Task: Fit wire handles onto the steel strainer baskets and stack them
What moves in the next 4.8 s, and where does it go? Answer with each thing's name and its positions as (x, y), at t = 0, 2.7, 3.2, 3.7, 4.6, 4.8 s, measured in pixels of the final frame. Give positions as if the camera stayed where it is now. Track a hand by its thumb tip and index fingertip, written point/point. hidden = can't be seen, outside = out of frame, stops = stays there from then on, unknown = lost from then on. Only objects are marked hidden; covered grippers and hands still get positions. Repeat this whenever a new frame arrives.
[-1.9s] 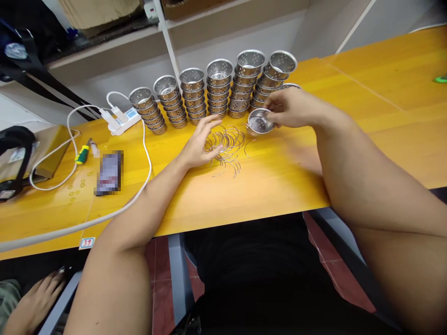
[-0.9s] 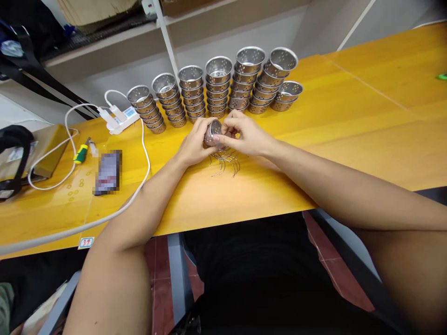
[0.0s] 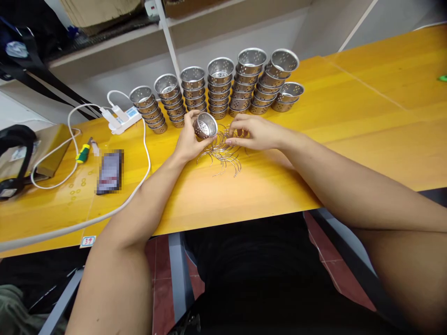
perforated steel strainer basket: (205, 126) (297, 81) stops
perforated steel strainer basket: (141, 96) (141, 96) (142, 97) (163, 107) (206, 127) (206, 128)
left hand: (216, 142)/(201, 112) (155, 98)/(126, 80) (155, 100)/(136, 99) unknown
right hand: (223, 144)/(230, 141) (307, 75)/(301, 74) (310, 74)/(303, 73) (325, 66)/(318, 55) (222, 138)/(219, 141) (221, 138)/(219, 141)

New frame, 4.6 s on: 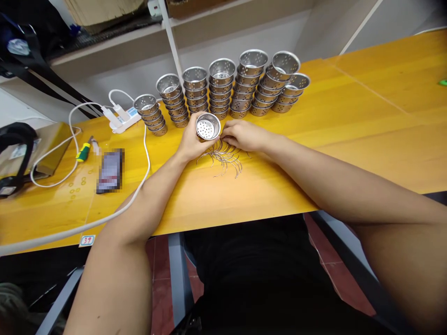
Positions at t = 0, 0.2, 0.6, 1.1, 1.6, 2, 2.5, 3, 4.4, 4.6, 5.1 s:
thin curved wire handle: hidden hidden hidden hidden (217, 129) (223, 117) (224, 115) (223, 115) (219, 125) (221, 129) (219, 129)
left hand: (217, 141)/(206, 114) (217, 142)/(205, 114) (214, 138)/(200, 113) (213, 138)/(200, 113) (213, 139)/(198, 112) (214, 139)/(199, 113) (214, 141)/(203, 111) (220, 144)/(207, 114) (222, 146)/(215, 121) stops
right hand: (223, 138)/(220, 141) (223, 139)/(220, 142) (226, 144)/(216, 143) (216, 150)/(219, 154) (217, 134)/(218, 133) (222, 119)/(223, 121) (222, 118)/(225, 119) (220, 120)/(225, 119) (215, 129)/(219, 129) (221, 139)/(225, 132) (214, 139)/(222, 132)

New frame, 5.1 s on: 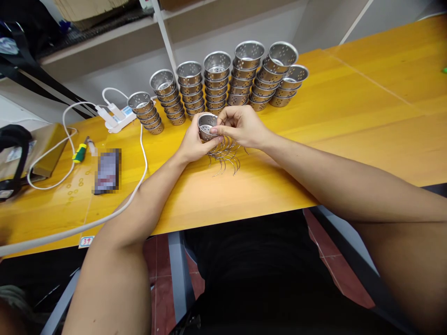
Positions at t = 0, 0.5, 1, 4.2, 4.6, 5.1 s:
perforated steel strainer basket: (298, 74) (298, 74) (298, 74) hidden (213, 121) (220, 112)
perforated steel strainer basket: (208, 127) (204, 123) (203, 124) (276, 119) stops
short nested stack of steel strainer baskets: (285, 94) (285, 94) (285, 94) hidden (210, 136) (204, 129)
left hand: (220, 143)/(212, 118) (216, 139)/(205, 111) (216, 137)/(203, 107) (217, 144)/(213, 119) (220, 148)/(207, 109) (218, 146)/(205, 112)
right hand: (208, 136)/(217, 129) (213, 126)/(214, 121) (215, 128)/(209, 124) unknown

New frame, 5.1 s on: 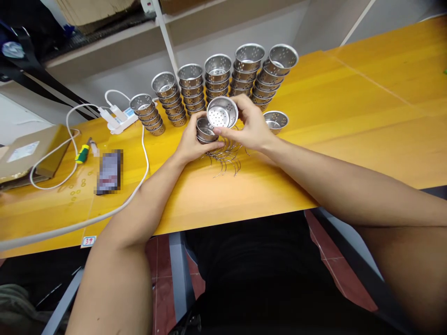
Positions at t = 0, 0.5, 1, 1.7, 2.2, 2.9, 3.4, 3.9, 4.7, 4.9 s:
perforated steel strainer basket: (222, 114) (230, 110) (222, 120) (214, 128) (211, 126) (219, 139) (221, 142) (216, 127) (213, 129) (213, 129)
short nested stack of steel strainer baskets: (205, 130) (184, 127) stops
thin curved wire handle: hidden hidden hidden hidden (224, 138) (232, 104) (224, 120) (240, 103) (222, 115) (221, 116)
left hand: (219, 147)/(207, 113) (193, 127)/(181, 113) (222, 146)/(210, 107) (222, 141)/(210, 112) (220, 140)/(207, 110) (230, 156)/(225, 128) (223, 156)/(225, 130) (222, 145)/(210, 111) (224, 142)/(214, 114) (226, 141)/(214, 114)
right hand: (213, 134)/(214, 104) (221, 127)/(225, 102) (214, 141)/(215, 110) (222, 149)/(219, 144) (221, 141)/(222, 141) (237, 96)/(232, 105) (224, 122)/(218, 121) (236, 106)/(244, 106) (217, 120)/(221, 119) (215, 123)/(218, 123)

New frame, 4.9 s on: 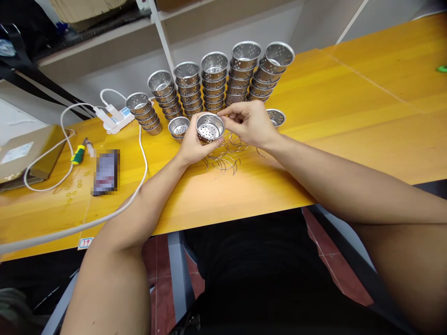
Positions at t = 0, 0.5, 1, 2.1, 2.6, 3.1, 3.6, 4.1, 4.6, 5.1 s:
thin curved wire handle: (217, 115) (218, 119) (216, 120) (238, 93) (223, 113) (219, 119) (216, 122) (216, 128) stops
left hand: (223, 141)/(210, 113) (225, 149)/(211, 116) (225, 151)/(212, 116) (221, 146)/(208, 115) (222, 148)/(209, 115) (225, 151)/(212, 116) (226, 151)/(212, 118) (219, 145)/(211, 119) (219, 148)/(212, 120) (223, 147)/(213, 119)
right hand: (210, 122)/(214, 123) (212, 123)/(214, 124) (213, 125)/(210, 123) (227, 102)/(234, 93) (214, 117)/(230, 117) (212, 123)/(220, 125) (212, 127)/(213, 125) (212, 141)/(218, 132) (218, 146)/(221, 131) (211, 138)/(221, 129)

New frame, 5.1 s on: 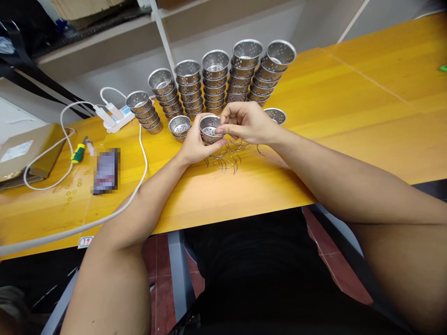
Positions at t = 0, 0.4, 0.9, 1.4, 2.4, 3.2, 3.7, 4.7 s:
perforated steel strainer basket: (211, 128) (211, 128) (208, 126) (210, 127) (268, 108) (276, 111) stops
short nested stack of steel strainer baskets: (180, 128) (180, 128) (180, 128) (180, 128) (180, 128) (183, 125) (185, 125) (206, 128)
left hand: (224, 146)/(214, 117) (223, 147)/(214, 115) (219, 141)/(208, 110) (220, 145)/(210, 114) (202, 125)/(189, 107) (195, 129)/(175, 111) (198, 126)/(177, 107) (222, 143)/(208, 112)
right hand: (213, 137)/(222, 128) (212, 139)/(221, 127) (216, 133)/(218, 129) (214, 147)/(205, 137) (263, 120)/(264, 102) (252, 112)/(257, 99) unknown

